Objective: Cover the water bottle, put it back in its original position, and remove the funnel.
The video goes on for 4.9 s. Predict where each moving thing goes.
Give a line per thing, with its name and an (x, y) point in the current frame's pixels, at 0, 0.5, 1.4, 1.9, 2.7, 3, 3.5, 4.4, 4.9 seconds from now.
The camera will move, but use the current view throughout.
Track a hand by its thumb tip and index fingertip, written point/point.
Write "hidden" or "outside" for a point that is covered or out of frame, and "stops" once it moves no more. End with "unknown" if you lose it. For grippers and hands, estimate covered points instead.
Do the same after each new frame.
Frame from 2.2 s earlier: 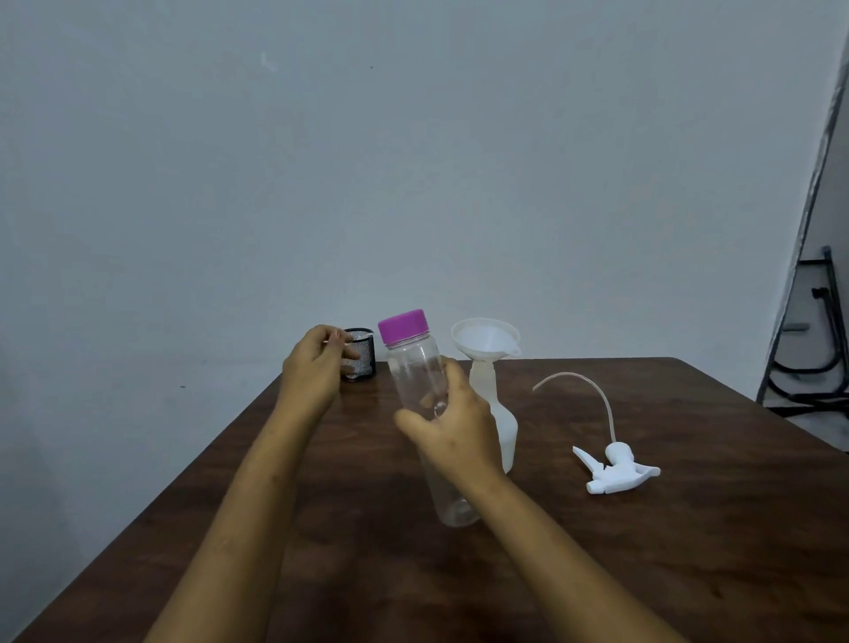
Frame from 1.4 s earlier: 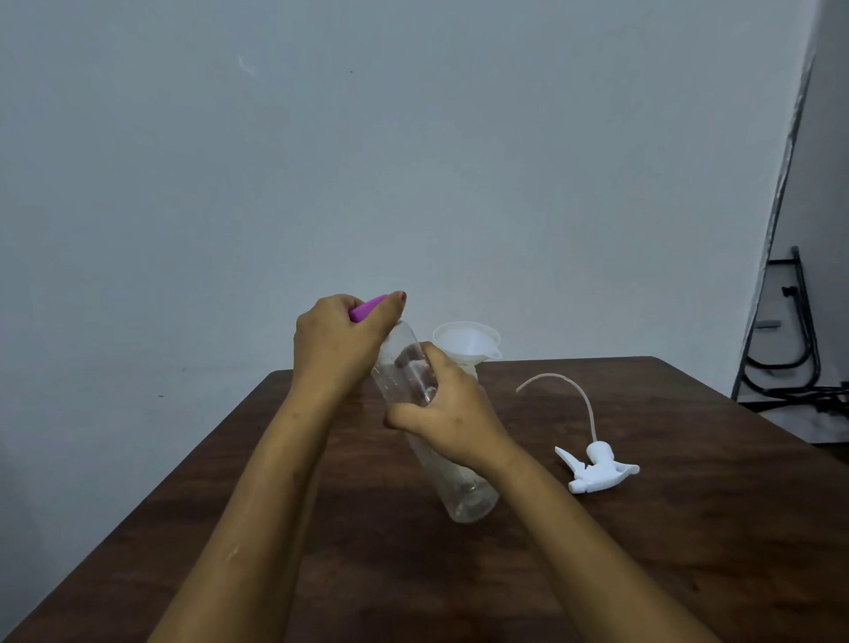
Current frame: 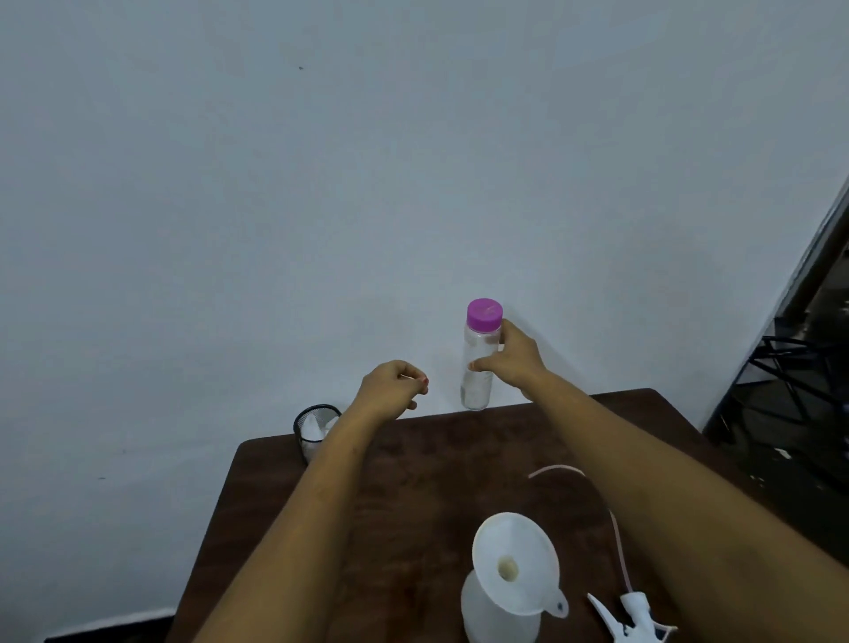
clear water bottle with purple cap: (480, 355) (462, 385) (422, 393) stops
white plastic funnel: (515, 563) (515, 563) (515, 563) (515, 563) (519, 551) (520, 544) (509, 430) (485, 424) (486, 432)
translucent white spray bottle: (494, 614) (494, 614) (494, 614) (494, 614) (508, 630) (506, 624) (500, 611) stops
left hand: (422, 381)/(426, 381) (429, 418)/(431, 416) (413, 424)/(416, 409) (468, 591)/(480, 529) (520, 596)/(507, 540) (518, 567)/(503, 534) (536, 455)/(532, 455) (447, 490)/(445, 485) (446, 512)/(448, 500)
right hand: (468, 366)/(483, 330) (456, 397)/(465, 365) (432, 409)/(433, 367) (520, 478)/(500, 459) (539, 517)/(521, 500) (544, 507)/(527, 506) (523, 467)/(504, 460) (489, 405)/(490, 402) (527, 435)/(520, 416)

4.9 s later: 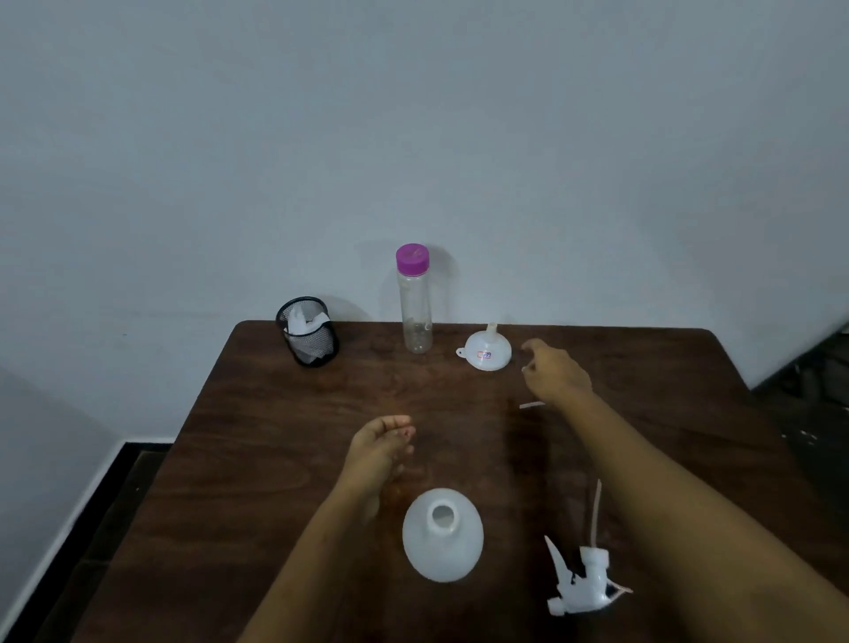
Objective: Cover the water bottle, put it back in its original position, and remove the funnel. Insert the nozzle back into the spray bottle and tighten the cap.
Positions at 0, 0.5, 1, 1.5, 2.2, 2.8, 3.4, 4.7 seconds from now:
white spray nozzle with tube: (588, 587) (582, 576) (573, 551) (599, 435) (578, 438) (426, 416) (417, 467) (436, 463)
translucent white spray bottle: (443, 534) (443, 534) (451, 537) (399, 481) (400, 480) (415, 512) (422, 523) (421, 524)
left hand: (408, 433)/(413, 421) (392, 520)/(417, 491) (457, 529)/(450, 485) (400, 463)/(391, 429) (402, 465)/(392, 429) (418, 496)/(413, 461) (422, 508)/(419, 473) (418, 507)/(420, 465)
right hand: (527, 366)/(526, 343) (554, 533)/(597, 499) (547, 561)/(586, 492) (579, 497)/(543, 411) (567, 506)/(523, 432) (453, 487)/(369, 452) (392, 513)/(370, 441) (424, 494)/(394, 450)

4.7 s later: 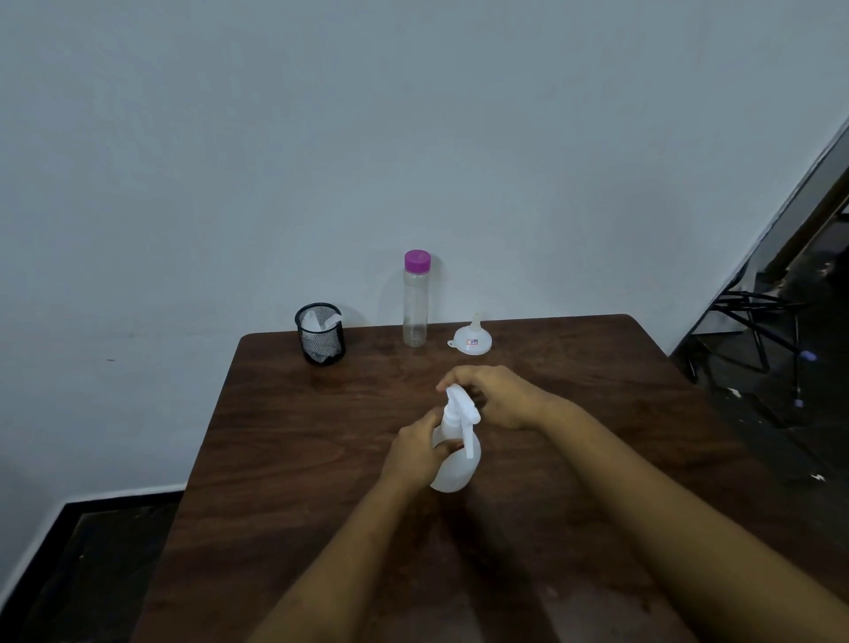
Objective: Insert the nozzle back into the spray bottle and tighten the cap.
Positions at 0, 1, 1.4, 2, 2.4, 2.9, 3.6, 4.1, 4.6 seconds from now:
white spray nozzle with tube: (460, 408) (445, 398) (445, 400) (444, 397) (446, 396) (463, 393) (512, 333) (524, 325) (495, 338)
translucent white spray bottle: (454, 461) (448, 459) (447, 462) (449, 459) (449, 461) (465, 454) (503, 431) (512, 434) (490, 442)
left hand: (458, 436)/(450, 409) (458, 440)/(451, 417) (458, 446)/(455, 421) (468, 443)/(461, 415) (458, 445)/(460, 421) (492, 495)/(452, 410) (555, 460)/(490, 399) (549, 468)/(499, 397) (526, 467)/(476, 408)
right hand: (466, 416)/(437, 388) (433, 422)/(458, 389) (438, 431)/(437, 412) (441, 420)/(438, 399) (437, 415)/(449, 398) (438, 413)/(440, 389) (493, 352)/(504, 336) (480, 345)/(500, 318) (456, 353)/(489, 324)

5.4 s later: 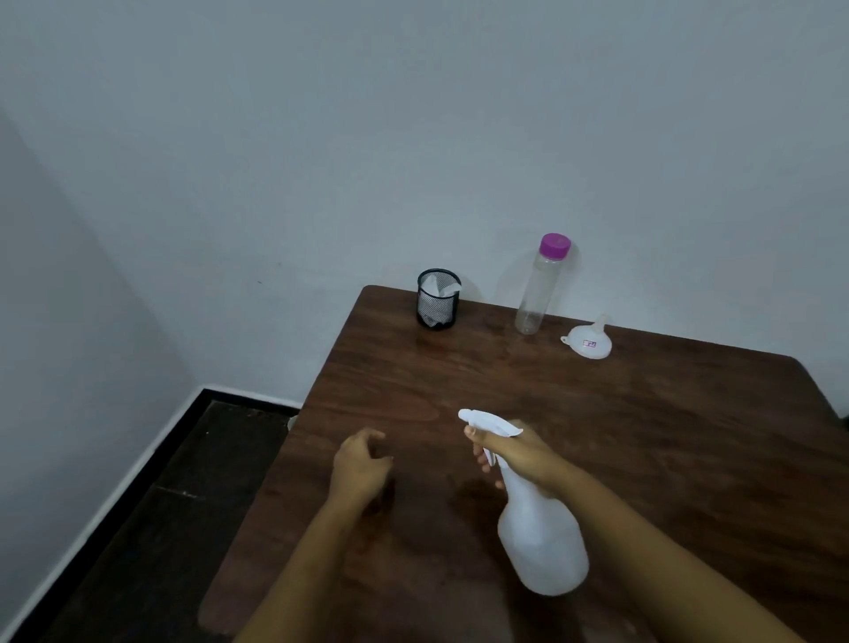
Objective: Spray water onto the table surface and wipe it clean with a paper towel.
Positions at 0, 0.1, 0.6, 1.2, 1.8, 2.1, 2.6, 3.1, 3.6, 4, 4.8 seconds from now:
white spray nozzle with tube: (490, 424) (492, 421) (495, 418) (501, 420) (501, 432) (506, 430) (501, 424) (506, 420) (578, 378) (681, 306) (690, 294)
translucent white spray bottle: (540, 533) (541, 530) (540, 528) (542, 529) (550, 541) (551, 540) (545, 536) (547, 538) (558, 456) (651, 383) (659, 337)
left hand: (390, 456)/(385, 436) (387, 457)/(381, 438) (399, 448)/(387, 428) (410, 444)/(398, 420) (423, 440)/(409, 414) (425, 440)/(411, 413) (430, 433)/(417, 407) (444, 424)/(432, 401) (514, 406)/(506, 381) (643, 403)/(644, 360) (656, 388)/(666, 374)
right hand: (464, 425)/(472, 454) (466, 423)/(474, 442) (469, 425)/(479, 429) (472, 429)/(480, 420) (475, 439)/(485, 437) (480, 436)/(487, 434) (476, 432)/(485, 423) (484, 423)/(491, 428) (556, 377)/(565, 394) (654, 306)/(672, 319) (689, 309)/(682, 296)

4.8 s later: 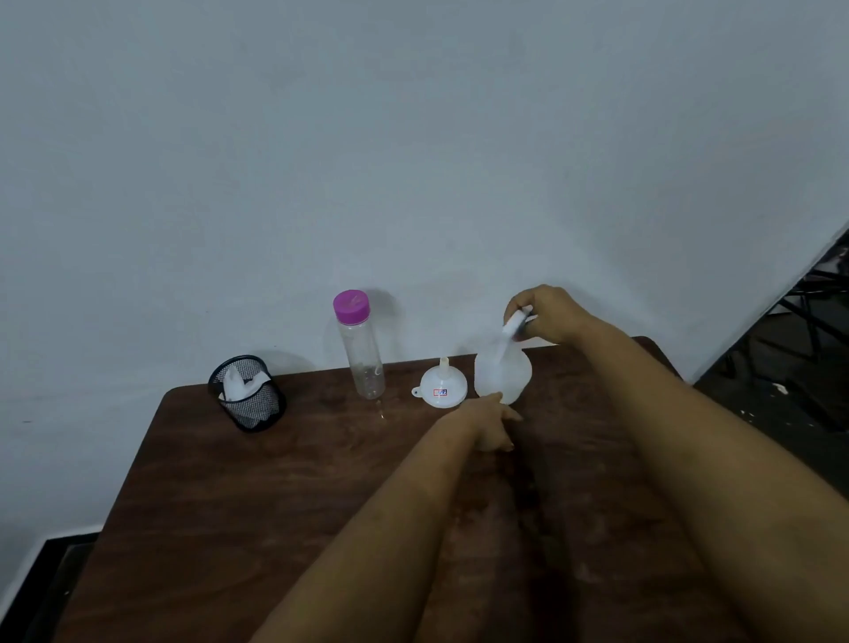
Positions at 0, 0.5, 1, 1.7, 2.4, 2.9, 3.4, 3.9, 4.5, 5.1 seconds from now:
white paper towel: (239, 384) (239, 384) (239, 384) (235, 386) (231, 368) (203, 443) (211, 538) (259, 508) (193, 512) (169, 484)
left hand: (506, 443)/(518, 415) (508, 433)/(508, 407) (347, 461)/(351, 441) (168, 501)/(177, 482) (135, 511)/(144, 493) (119, 559)/(131, 533) (88, 609)/(111, 572) (126, 591)/(144, 552) (111, 540)/(120, 509) (82, 538)/(91, 513)
right hand: (518, 341)/(507, 328) (546, 321)/(520, 332) (423, 321)/(373, 302) (198, 413)/(220, 391) (200, 347)/(197, 343) (171, 463)/(161, 431) (104, 619)/(166, 540) (178, 574)/(238, 498) (98, 608)/(125, 548) (89, 556)/(98, 508)

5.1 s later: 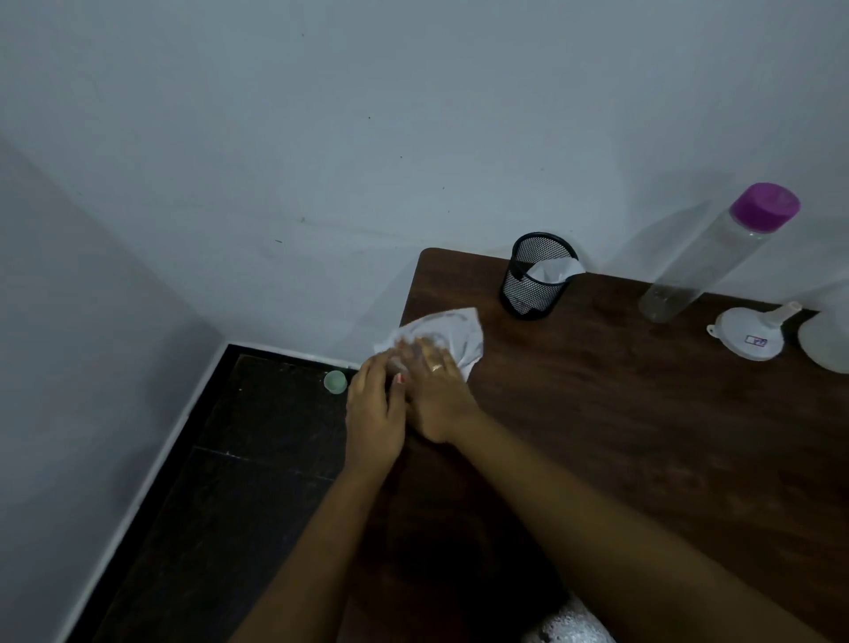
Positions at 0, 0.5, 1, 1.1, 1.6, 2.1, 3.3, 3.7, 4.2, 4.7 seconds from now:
white paper towel: (439, 345) (539, 369) (500, 451) (556, 431) (487, 449) (545, 394) (416, 440) (515, 449) (542, 488) (562, 481)
left hand: (398, 375)/(395, 352) (418, 402)/(411, 372) (451, 410)/(445, 379) (454, 416)/(449, 383) (454, 409)/(448, 378) (430, 425)/(424, 392) (381, 436)/(376, 407) (407, 444)/(404, 412) (463, 453)/(462, 417) (482, 467)/(479, 431)
right hand: (389, 391)/(387, 348) (493, 395)/(505, 351) (484, 534)/(470, 466) (528, 488)/(521, 423) (423, 544)/(419, 470) (478, 414)/(505, 373) (360, 529)/(358, 463) (487, 497)/(481, 432) (515, 555)/(512, 473) (496, 550)/(506, 474)

